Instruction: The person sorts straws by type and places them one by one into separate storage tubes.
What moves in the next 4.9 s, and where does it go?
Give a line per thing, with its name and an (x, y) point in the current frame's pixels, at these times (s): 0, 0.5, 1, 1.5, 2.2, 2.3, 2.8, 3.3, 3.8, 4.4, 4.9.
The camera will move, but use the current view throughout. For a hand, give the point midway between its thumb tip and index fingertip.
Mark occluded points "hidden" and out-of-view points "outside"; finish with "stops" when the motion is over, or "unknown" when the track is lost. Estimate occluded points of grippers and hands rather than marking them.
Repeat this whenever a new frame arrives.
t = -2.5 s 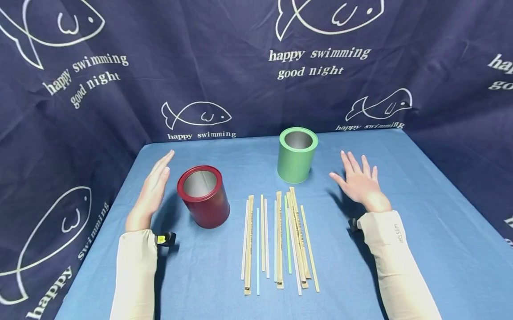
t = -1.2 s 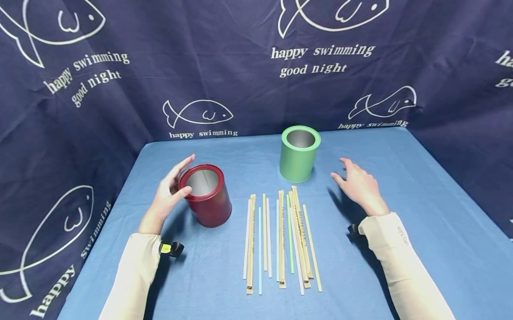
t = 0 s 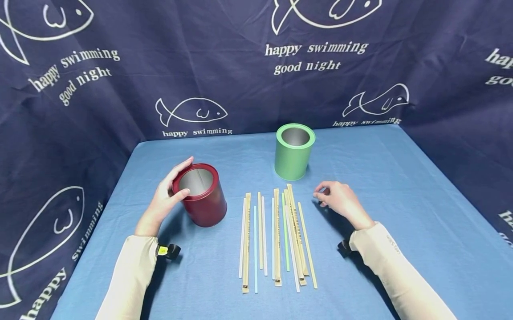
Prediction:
right hand: (320, 194) (308, 205) (302, 211) (302, 214) (301, 217) (301, 218) (300, 219) (300, 220) (300, 218) stops

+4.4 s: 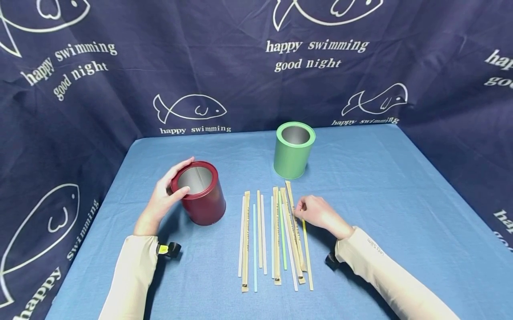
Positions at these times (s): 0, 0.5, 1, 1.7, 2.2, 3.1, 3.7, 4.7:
brown paper-wrapped straw: (296, 224) (296, 223) (297, 223) (297, 224) (298, 220) (294, 206) (298, 191) (295, 175)
right hand: (302, 213) (300, 213) (302, 214) (301, 215) (299, 210) (296, 195) (301, 183) (298, 168)

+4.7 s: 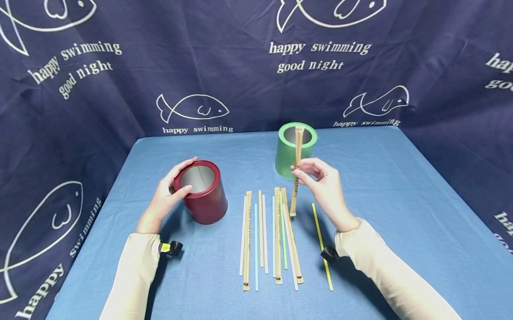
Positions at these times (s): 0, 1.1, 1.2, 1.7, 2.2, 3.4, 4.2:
brown paper-wrapped straw: (297, 175) (284, 158) (281, 158) (271, 147) (252, 138) (222, 147) (218, 156)
right hand: (300, 169) (286, 157) (284, 156) (274, 147) (252, 136) (223, 144) (216, 150)

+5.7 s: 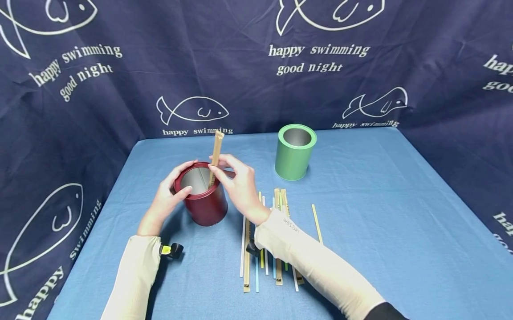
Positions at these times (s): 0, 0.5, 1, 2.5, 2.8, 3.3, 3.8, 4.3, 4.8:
brown paper-wrapped straw: (214, 167) (211, 179) stops
right hand: (212, 163) (213, 165) (215, 166) (261, 174) (263, 177) (271, 179) (282, 183) (287, 187) (288, 192)

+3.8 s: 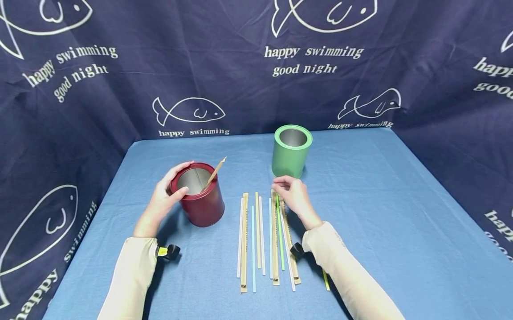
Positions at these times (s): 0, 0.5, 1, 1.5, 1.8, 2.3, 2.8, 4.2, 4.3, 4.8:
brown paper-wrapped straw: (288, 236) (288, 236) (288, 236) (288, 236) (289, 235) (292, 234) (293, 234) (292, 223) (293, 220) (292, 210)
right hand: (278, 184) (283, 187) (285, 193) (289, 207) (289, 208) (288, 208) (289, 210) (292, 196) (291, 194) (293, 186)

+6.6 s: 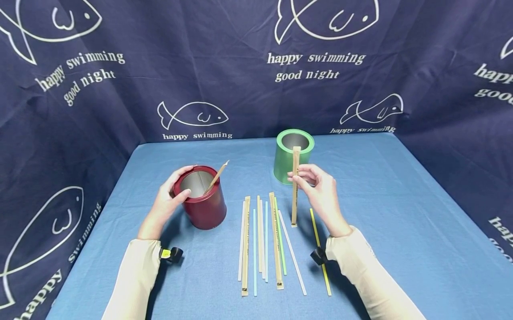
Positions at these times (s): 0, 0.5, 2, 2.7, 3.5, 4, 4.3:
brown paper-wrapped straw: (295, 188) (295, 183) (288, 167) (272, 168) (246, 166) (237, 168) (234, 169)
right hand: (298, 174) (300, 172) (295, 162) (280, 162) (258, 158) (246, 161) (242, 163)

